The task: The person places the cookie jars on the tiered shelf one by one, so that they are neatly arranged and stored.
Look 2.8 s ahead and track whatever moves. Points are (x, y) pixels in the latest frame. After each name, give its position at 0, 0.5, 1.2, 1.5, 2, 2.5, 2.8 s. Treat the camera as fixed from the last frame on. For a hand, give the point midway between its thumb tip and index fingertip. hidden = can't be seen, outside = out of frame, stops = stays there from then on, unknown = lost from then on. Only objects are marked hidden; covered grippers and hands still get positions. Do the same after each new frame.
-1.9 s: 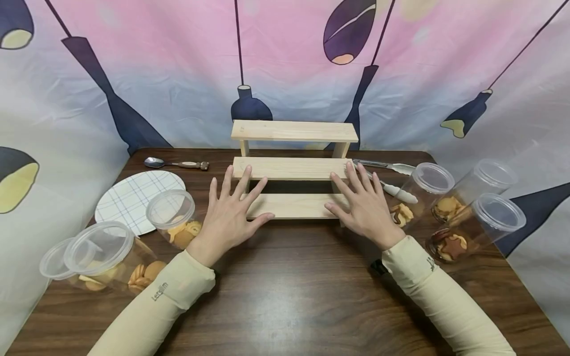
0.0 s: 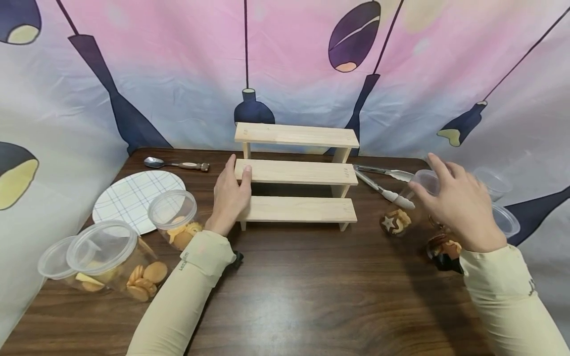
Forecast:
clear jar of two-tone cookies: (411, 204) (411, 204) (412, 202) (411, 202) (413, 189) (407, 152) (402, 127)
right hand: (414, 166) (413, 171) (411, 177) (410, 176) (412, 160) (411, 112) (402, 83)

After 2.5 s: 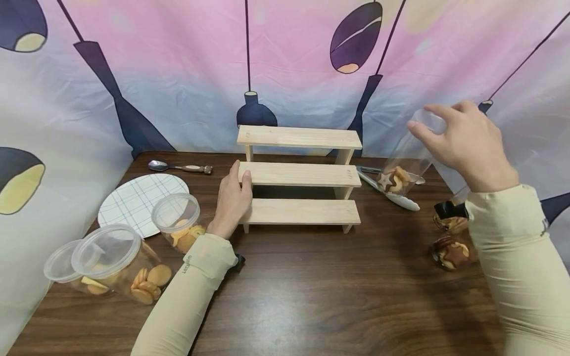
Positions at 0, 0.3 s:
clear jar of two-tone cookies: (411, 153) (405, 128)
right hand: (414, 112) (405, 83)

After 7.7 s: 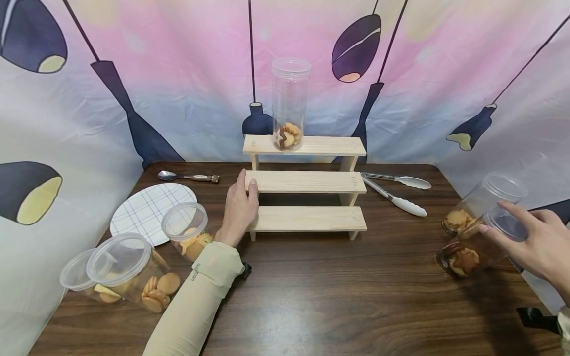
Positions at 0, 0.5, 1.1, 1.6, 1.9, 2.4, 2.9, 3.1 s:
clear jar with chocolate star cookie: (484, 243) (483, 244) (484, 239) (478, 215) (464, 196) (443, 158) (414, 126) hidden
right hand: (491, 211) (491, 211) (488, 204) (482, 181) (469, 161) (445, 122) (413, 85) unknown

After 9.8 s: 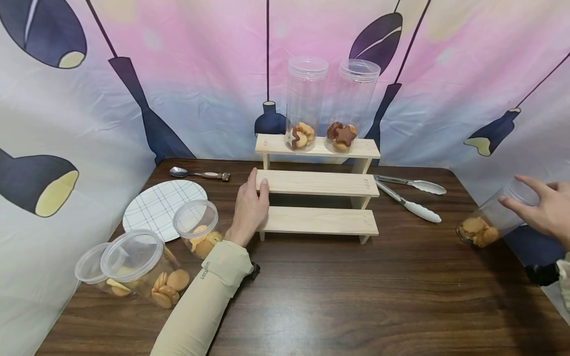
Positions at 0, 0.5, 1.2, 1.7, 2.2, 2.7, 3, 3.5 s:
tall clear jar of golden cookies: (499, 213) (499, 212) (496, 206) (492, 187) (462, 170) (409, 157) (378, 154) (335, 155)
right hand: (513, 181) (514, 182) (510, 174) (505, 151) (468, 133) (406, 116) (369, 113) (318, 119)

